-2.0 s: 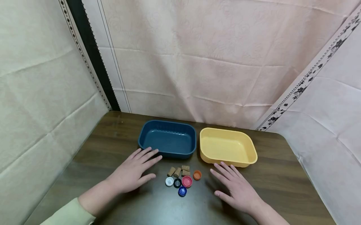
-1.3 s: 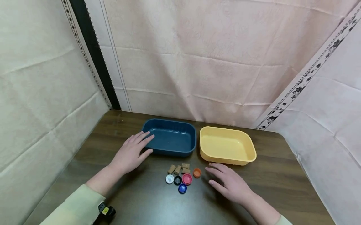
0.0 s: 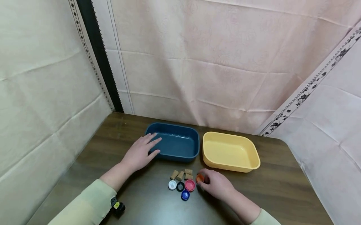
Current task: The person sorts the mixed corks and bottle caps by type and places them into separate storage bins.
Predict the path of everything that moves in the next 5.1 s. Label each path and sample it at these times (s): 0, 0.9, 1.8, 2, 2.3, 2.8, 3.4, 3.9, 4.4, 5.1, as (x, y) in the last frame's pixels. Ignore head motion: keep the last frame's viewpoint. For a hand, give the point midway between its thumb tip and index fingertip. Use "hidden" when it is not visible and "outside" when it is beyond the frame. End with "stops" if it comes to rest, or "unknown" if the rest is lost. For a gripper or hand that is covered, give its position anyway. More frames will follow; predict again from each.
orange bottle cap: (200, 179) (200, 179) (203, 175) (203, 173) (202, 168) (197, 159) (188, 145) (181, 137) (173, 137) (166, 140)
right hand: (196, 179) (196, 180) (198, 175) (198, 172) (197, 167) (193, 159) (185, 144) (178, 136) (170, 136) (165, 139)

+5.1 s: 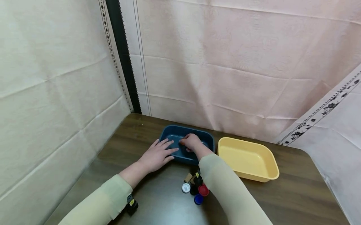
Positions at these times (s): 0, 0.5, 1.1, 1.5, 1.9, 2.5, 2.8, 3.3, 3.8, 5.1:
right hand: (180, 141) (181, 140) (190, 132) (195, 133) (198, 144) (206, 168) (208, 179) (203, 189) (196, 197) (192, 199)

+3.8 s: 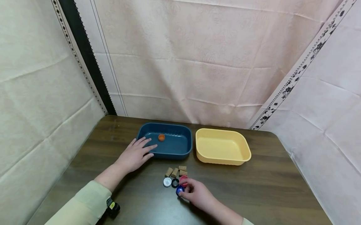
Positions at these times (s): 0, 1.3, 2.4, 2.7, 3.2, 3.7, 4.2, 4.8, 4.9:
blue bottle cap: (180, 191) (179, 191) (182, 182) (183, 176) (180, 167) (177, 151) (177, 140) (170, 135) (170, 135)
right hand: (177, 190) (173, 192) (178, 183) (179, 176) (177, 168) (174, 151) (173, 139) (167, 133) (166, 133)

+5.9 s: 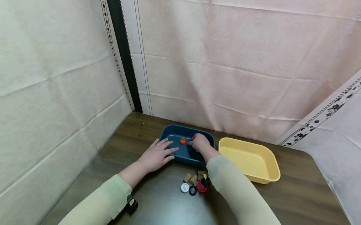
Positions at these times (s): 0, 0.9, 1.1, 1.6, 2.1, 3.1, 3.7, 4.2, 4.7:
right hand: (189, 142) (191, 138) (190, 136) (194, 145) (205, 170) (202, 185) (200, 186) (198, 186) (197, 188)

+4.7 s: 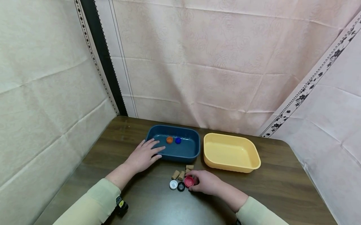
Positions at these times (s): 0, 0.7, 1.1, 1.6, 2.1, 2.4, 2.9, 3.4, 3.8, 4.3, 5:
red bottle cap: (190, 181) (191, 180) (191, 173) (190, 166) (183, 147) (177, 139) (172, 140) (170, 146) (168, 148) stops
right hand: (185, 183) (187, 180) (188, 173) (186, 166) (180, 148) (175, 140) (170, 142) (168, 146) (166, 149) (165, 149) (171, 141)

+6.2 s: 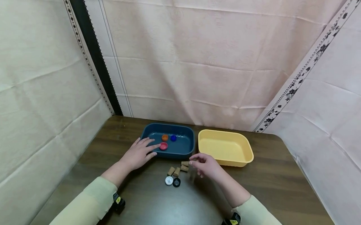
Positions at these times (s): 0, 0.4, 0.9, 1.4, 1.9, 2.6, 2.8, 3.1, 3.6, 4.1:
right hand: (189, 161) (187, 163) (184, 166) (181, 169) (182, 171) (181, 172) (181, 173) (181, 173) (181, 174) (185, 167)

